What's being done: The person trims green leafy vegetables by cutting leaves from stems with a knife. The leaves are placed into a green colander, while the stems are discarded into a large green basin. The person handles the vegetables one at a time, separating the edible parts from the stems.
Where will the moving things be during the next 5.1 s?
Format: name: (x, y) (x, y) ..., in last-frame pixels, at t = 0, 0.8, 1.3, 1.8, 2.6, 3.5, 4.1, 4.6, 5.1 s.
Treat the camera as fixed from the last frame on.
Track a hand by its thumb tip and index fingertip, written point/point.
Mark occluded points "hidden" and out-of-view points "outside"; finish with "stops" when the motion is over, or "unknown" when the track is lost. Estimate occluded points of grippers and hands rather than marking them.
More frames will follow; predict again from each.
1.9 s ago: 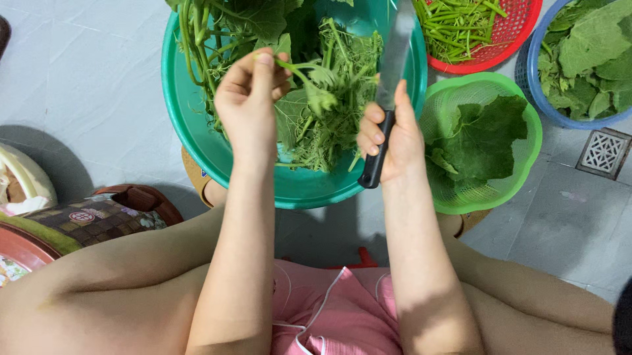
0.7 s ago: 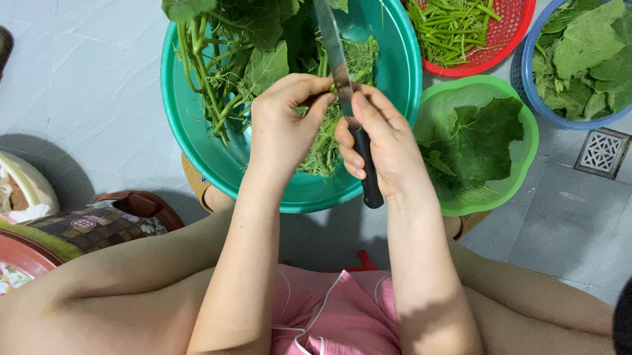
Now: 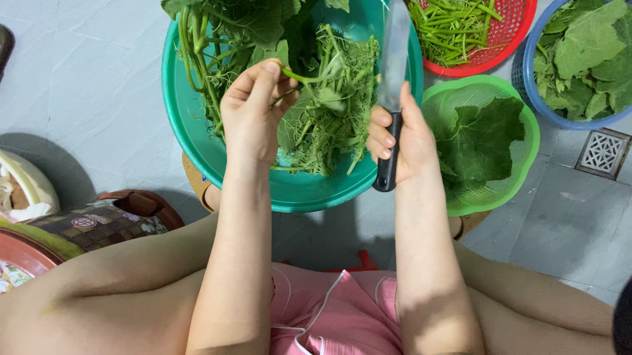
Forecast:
black-handled kitchen knife: (392, 94) (365, 108) (349, 159) (354, 199) (363, 127) (353, 83) (322, 83) (324, 70) (376, 53)
small leafy shoot tip: (318, 86) (307, 100) (360, 107) (396, 141) (442, 152) stops
tangled bunch of leafy vines: (237, 35) (237, 35) (237, 35) (237, 35) (237, 27) (261, 11) (242, 16) (262, 45) (267, 48)
long vine with tendrils: hidden hidden hidden hidden hidden (296, 17) (302, 39) (311, 46) (359, 37)
left hand: (268, 67)/(277, 66) (275, 72)/(280, 74) (336, 78)/(340, 82) (385, 104)/(387, 109) (211, 72)/(192, 60) (291, 48)/(287, 51) (279, 65)/(281, 78) (238, 68)/(182, 36) (228, 85)/(190, 61)
right hand: (413, 87)/(384, 86) (344, 128)/(343, 122) (330, 149)/(331, 153) (330, 153)/(332, 154) (346, 130)/(344, 133) (324, 100)/(320, 95) (299, 83)/(297, 81) (292, 82)/(299, 83) (338, 61)/(340, 58)

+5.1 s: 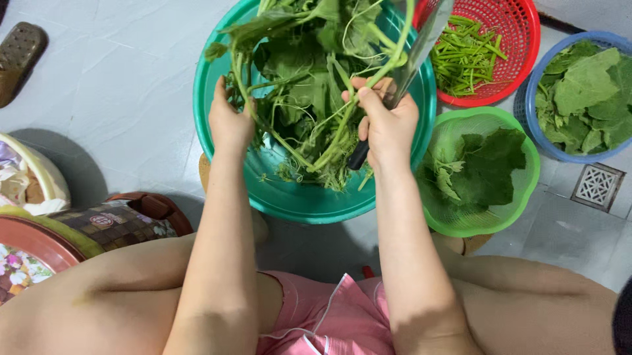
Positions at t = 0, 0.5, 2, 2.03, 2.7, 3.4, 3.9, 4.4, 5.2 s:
black-handled kitchen knife: (400, 84) (402, 87) (569, 98) (590, 89) outside (479, 127) (426, 116) (382, 131) (413, 114)
tangled bunch of leafy vines: (291, 69) (287, 58) (305, 60) (304, 59) (320, 79) stops
long vine with tendrils: (385, 69) (387, 68) (495, 93) (514, 93) outside (270, 60) (253, 81) (260, 91) (304, 100)
left hand: (252, 100)/(219, 75) (286, 101)/(287, 97) (300, 151)/(297, 110) (298, 152)/(297, 111) (327, 127)/(316, 127) (298, 113)/(293, 104) (264, 87)/(266, 71) (263, 81)/(265, 76) (345, 121)/(347, 132)
right hand: (364, 89)/(366, 85) (368, 89)/(371, 85) (532, 81)/(524, 67) (551, 82)/(540, 70) outside (358, 134)/(360, 121) (405, 121)/(402, 127) (353, 148)/(361, 141) (386, 137)/(391, 122)

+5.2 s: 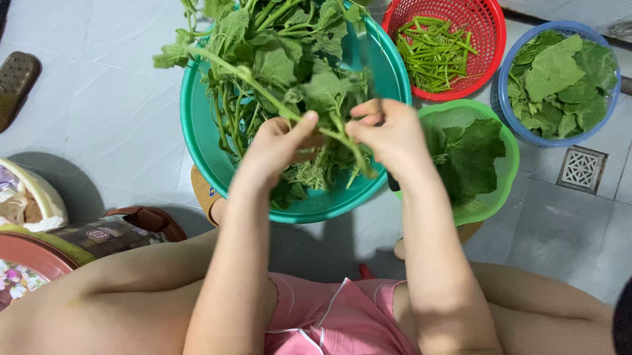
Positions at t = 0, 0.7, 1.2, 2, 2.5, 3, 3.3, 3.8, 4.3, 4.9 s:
black-handled kitchen knife: (376, 104) (430, 74) (379, 90) (377, 91) (446, 78) (382, 97) (358, 111) (359, 111) (536, 112) (370, 108)
long vine with tendrils: (272, 99) (254, 110) (274, 99) (228, 102) (220, 98) (270, 115) (257, 129) (266, 118) (231, 121) (217, 94)
handful of stalked leaves: hidden (351, 23) (341, 46) (355, 67) (428, 49) (393, 64) (367, 60) (376, 56) hidden (397, 82)
broad leaf with stalk: hidden hidden hidden hidden hidden hidden hidden hidden (298, 71) (313, 74)
left hand: (312, 116)/(319, 128) (251, 104)/(261, 109) (296, 112)/(287, 116) (257, 109)/(255, 114) (232, 112)/(234, 98) (319, 147)/(319, 125) (295, 146)/(310, 140) (258, 116)/(276, 126) (262, 141)/(243, 127) (216, 74)/(213, 66)
right hand: (352, 128)/(357, 114) (371, 110)/(372, 98) (351, 109)/(352, 111) (332, 95)/(341, 92) (405, 89)/(408, 74) (346, 94)/(348, 77) (327, 106)/(330, 82) (318, 96)/(323, 86) (496, 70)/(503, 64) (351, 136)/(360, 128)

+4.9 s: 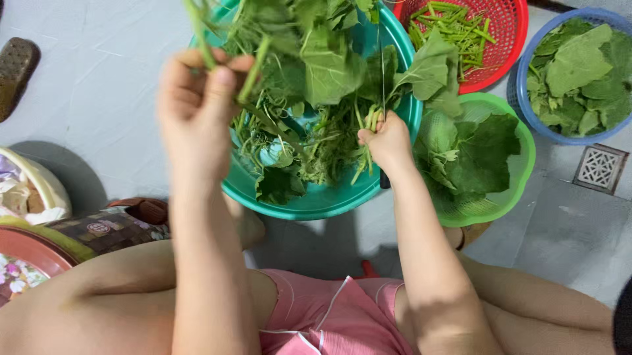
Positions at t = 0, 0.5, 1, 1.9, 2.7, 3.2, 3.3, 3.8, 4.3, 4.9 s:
black-handled kitchen knife: (382, 104) (461, 131) (369, 103) (485, 127) (352, 96) (390, 82) (389, 80) (402, 69) (488, 82) (435, 101)
long vine with tendrils: (227, 89) (245, 92) (281, 106) (235, 105) (255, 99) (288, 116) (293, 122) (249, 102) (184, 108) (234, 115)
handful of stalked leaves: (415, 79) (432, 100) stops
broad leaf with stalk: (328, 69) (359, 138) (337, 62) (453, 54) hidden hidden hidden hidden (333, 96) (333, 96)
large leaf with long stalk: hidden hidden hidden hidden hidden (470, 35) (464, 35) (477, 63) (567, 86) hidden
left hand: (226, 68)/(223, 59) (252, 83)/(255, 72) (287, 102)/(290, 93) (232, 82)/(240, 85) (259, 91)/(267, 75) (260, 95)/(289, 95) (282, 95)/(296, 106) (233, 66)/(255, 82) (163, 79)/(184, 86) (223, 78)/(243, 92)
right hand: (361, 133)/(371, 125) (471, 62)/(463, 68) (321, 103)/(330, 108) (336, 135)/(380, 131) (333, 112)/(322, 112) (342, 76)/(346, 72) (339, 79)/(344, 76) (330, 91)/(332, 83) (397, 84)/(403, 80) (410, 97)/(409, 107)

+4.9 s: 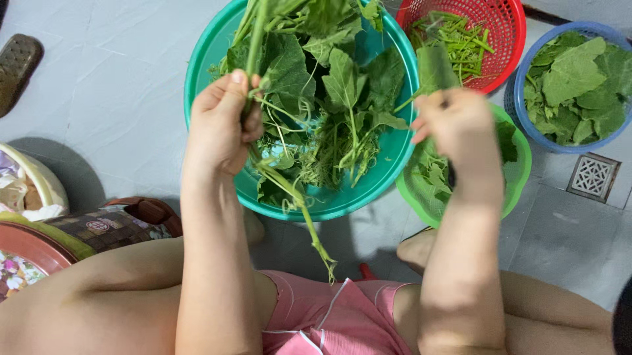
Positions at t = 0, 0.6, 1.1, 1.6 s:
black-handled kitchen knife: (442, 104) (460, 61) (385, 92) (578, 113)
long vine with tendrils: (247, 108) (341, 100) (286, 100) (216, 89)
leaf with thin stalk: hidden (435, 19) (395, 34) (583, 48)
left hand: (238, 72)/(256, 87) (332, 114)/(330, 88) (281, 30)/(288, 18) (168, 9)/(176, 10)
right hand: (418, 99)/(417, 109) (413, 37)/(417, 36) (325, 72)/(361, 72) (564, 84)/(545, 90)

